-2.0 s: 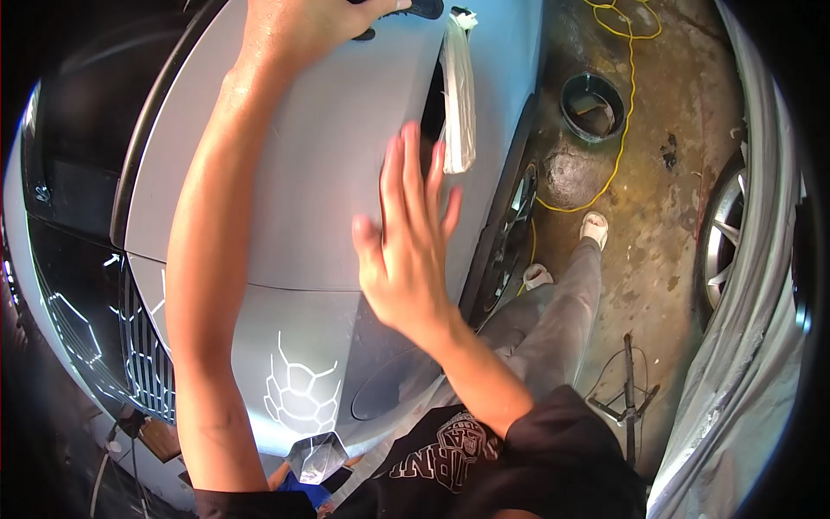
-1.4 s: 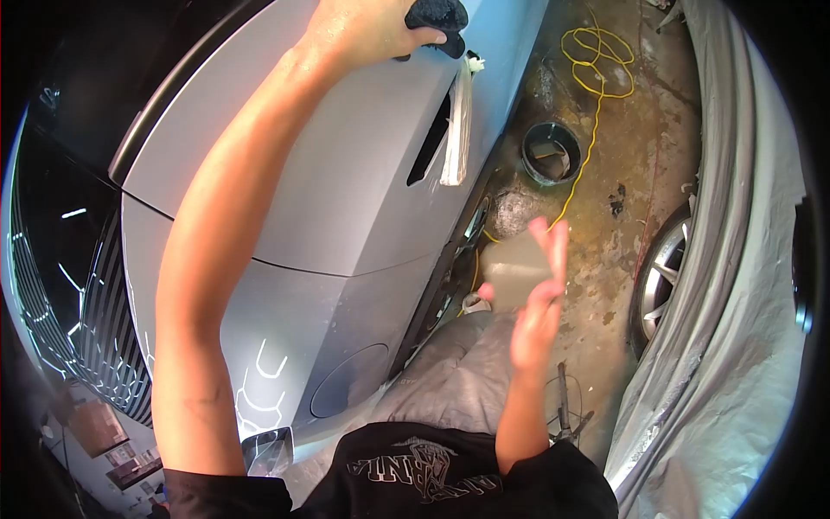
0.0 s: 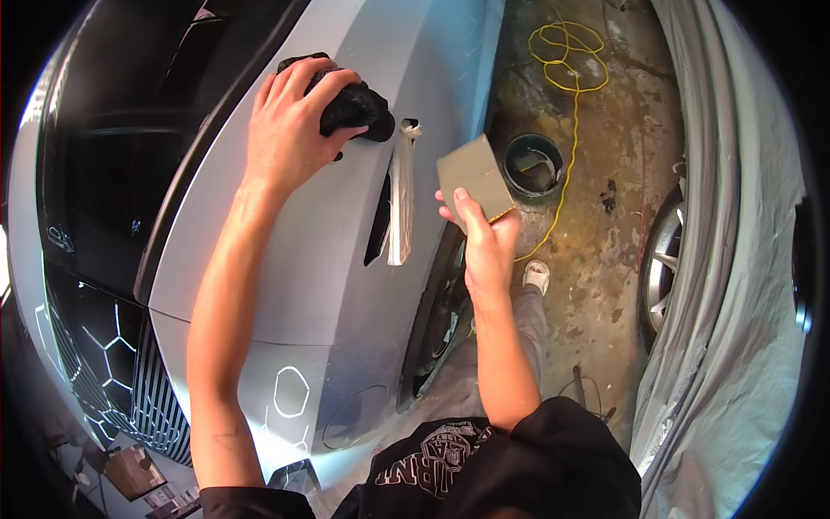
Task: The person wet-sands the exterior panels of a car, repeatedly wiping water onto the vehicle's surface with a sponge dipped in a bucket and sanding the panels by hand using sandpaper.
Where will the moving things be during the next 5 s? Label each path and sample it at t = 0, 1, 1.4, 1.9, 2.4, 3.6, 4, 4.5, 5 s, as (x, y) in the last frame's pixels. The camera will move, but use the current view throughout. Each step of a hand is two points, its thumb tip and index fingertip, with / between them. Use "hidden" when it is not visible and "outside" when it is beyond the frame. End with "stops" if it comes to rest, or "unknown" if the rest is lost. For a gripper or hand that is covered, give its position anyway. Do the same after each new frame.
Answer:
grey-green sandpaper sheet: (475, 182) (370, 163) (385, 132) (383, 130) (365, 184) (392, 122) (396, 119) (406, 109) (487, 100)
black cloth-like sponge: (345, 104) (321, 86) (329, 87) stops
left hand: (352, 123)/(354, 82) (311, 97)/(318, 64) (316, 100)/(323, 66) (319, 101)/(325, 67) (317, 95)/(323, 63) (317, 107)/(327, 72) stops
right hand: (463, 191)/(463, 174) (356, 205)/(387, 156) (364, 165)/(395, 125) (364, 160)/(397, 120) (347, 214)/(383, 164) (365, 145)/(404, 116) (379, 132)/(418, 111) (376, 131)/(414, 110) (481, 102)/(458, 128)

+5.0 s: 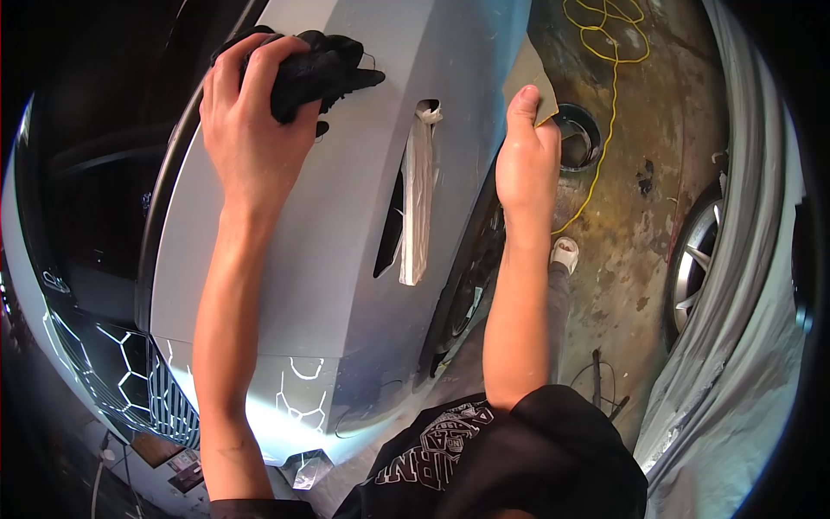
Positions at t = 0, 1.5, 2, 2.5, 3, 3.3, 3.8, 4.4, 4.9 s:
grey-green sandpaper sheet: (529, 80) (347, 267) (386, 208) (366, 188) (393, 114) (396, 110) (342, 330) (344, 326) (345, 314)
black cloth-like sponge: (315, 71) (316, 76) (318, 87) (315, 75) (321, 67) (322, 63) (328, 91) (323, 133) (323, 131)
left hand: (303, 89)/(303, 45) (300, 83)/(302, 38) (304, 86)/(300, 39) (303, 85)/(302, 38) (318, 75)/(315, 31) (317, 70)/(311, 28) (307, 87)/(304, 44) (309, 84)/(306, 45) (310, 80)/(308, 45)
right hand: (521, 83)/(490, 112) (335, 312)/(369, 255) (376, 253)/(402, 203) (355, 236)/(389, 181) (370, 162)/(408, 112) (373, 151)/(408, 106) (338, 366)/(357, 316) (342, 353)/(360, 309) (343, 349)/(359, 301)

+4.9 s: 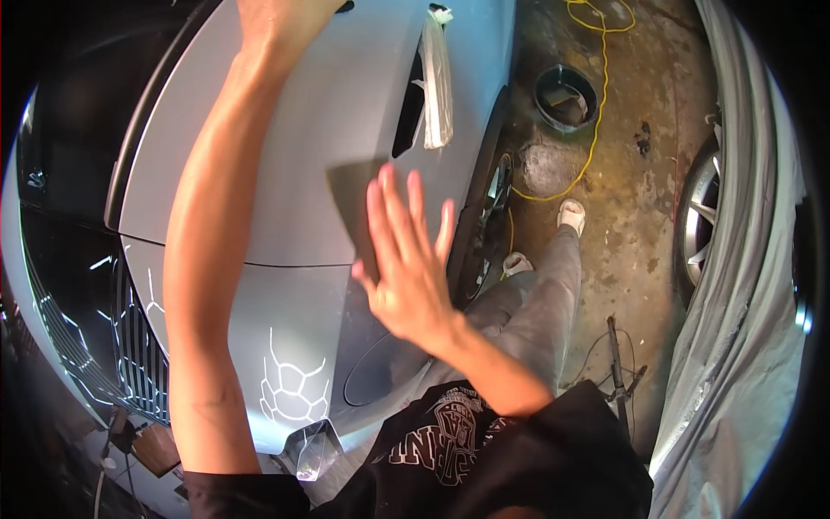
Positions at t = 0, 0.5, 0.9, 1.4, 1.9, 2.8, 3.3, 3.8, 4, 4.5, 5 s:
grey-green sandpaper sheet: (358, 208) (486, 185) (447, 180) (447, 229) (434, 224) (460, 178) (570, 119) (467, 66) (448, 180) (472, 13) outside
black cloth-like sponge: (345, 6) (346, 8) (346, 9) (348, 7) (350, 5) (349, 11) (347, 11) outside outside outside hidden
right hand: (354, 262)/(377, 183) (481, 195)/(496, 161) (428, 196)/(459, 158) (420, 253)/(442, 202) (414, 251)/(446, 198) (444, 201)/(465, 156) (566, 130)/(559, 110) (457, 74)/(480, 45) (421, 218)/(445, 161) (449, 22)/(477, 3) outside

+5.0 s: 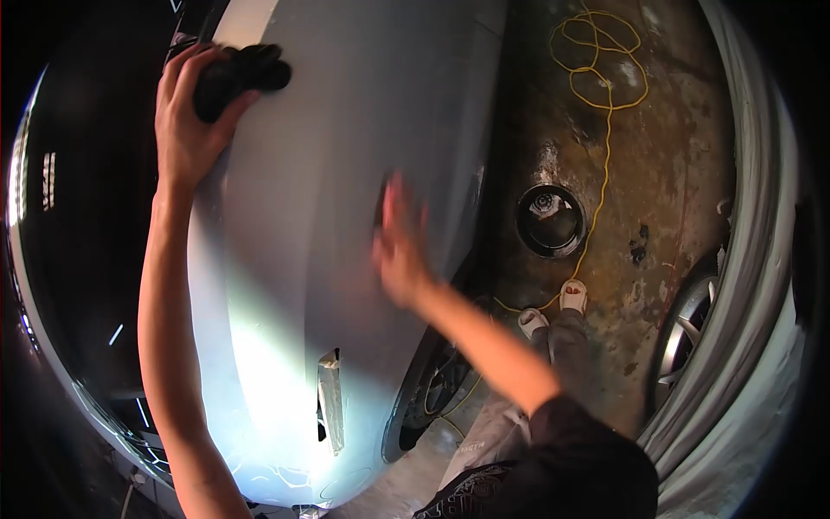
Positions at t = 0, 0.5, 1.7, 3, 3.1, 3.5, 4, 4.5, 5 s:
grey-green sandpaper sheet: (386, 208) (404, 73) (445, 167) (347, 219) (351, 187) (354, 262) (418, 150) (504, 283) (592, 177)
black cloth-like sponge: (236, 77) (241, 74) (269, 2) outside outside outside outside outside (548, 225)
left hand: (248, 86)/(220, 48) (251, 87)/(227, 51) (260, 9)/outside outside outside outside outside outside (557, 229)/(546, 215)
right hand: (375, 236)/(391, 187) (383, 90)/(411, 53) (436, 170)/(452, 147) (328, 221)/(329, 183) (342, 193)/(336, 146) (338, 297)/(327, 256) (408, 156)/(429, 131) (510, 277)/(506, 284) (594, 178)/(599, 168)

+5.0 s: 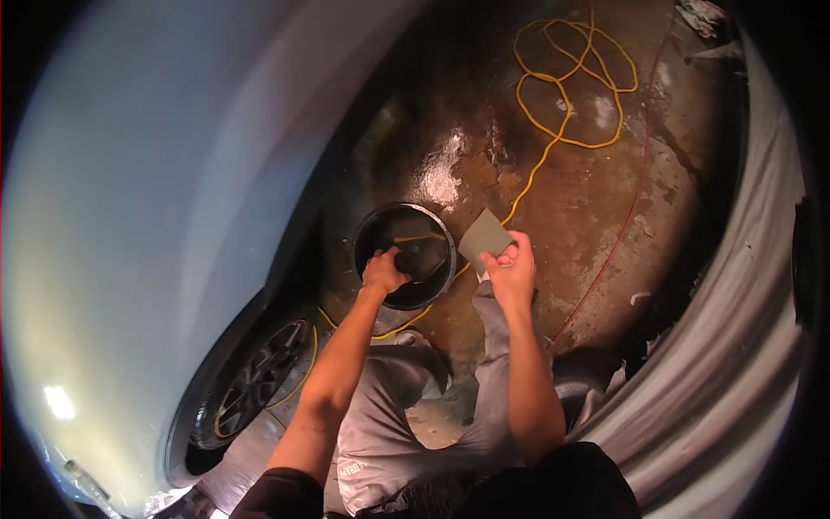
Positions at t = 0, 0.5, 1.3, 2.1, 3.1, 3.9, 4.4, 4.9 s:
grey-green sandpaper sheet: (485, 241) (459, 287) (409, 277) (472, 269) (423, 288) (461, 285) (438, 201) (415, 126)
black cloth-like sponge: (397, 266) (391, 246) hidden outside (198, 65) (380, 255) hidden hidden
left hand: (408, 278)/(400, 250) (415, 261)/(408, 239) unknown
right hand: (488, 244)/(504, 232) (474, 283)/(471, 264) (410, 274)/(401, 254) (466, 268)/(464, 235) (424, 301)/(406, 260) (462, 301)/(455, 290) (406, 256)/(411, 249) (414, 107)/(417, 86)

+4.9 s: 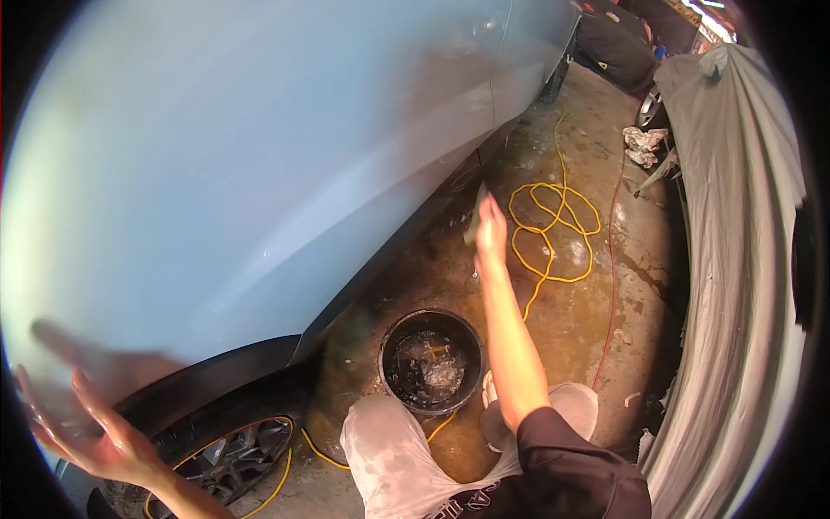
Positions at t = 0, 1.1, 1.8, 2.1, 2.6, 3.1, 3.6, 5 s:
grey-green sandpaper sheet: (477, 218) (386, 150) (446, 125) (472, 101) (399, 155) (398, 144) (467, 108) (409, 156)
left hand: (71, 378)/(39, 369) (67, 432)/(63, 428) (69, 422)/(60, 423) (70, 424)/(62, 424) (78, 429)/(71, 428) (84, 438)/(83, 432) (86, 434)/(81, 425) (77, 432)/(71, 428)
right hand: (483, 199)/(481, 190) (397, 139)/(432, 105) (451, 102)/(469, 90) (470, 87)/(470, 88) (408, 133)/(434, 106) (383, 148)/(420, 112) (468, 88)/(464, 90) (408, 145)/(440, 117)

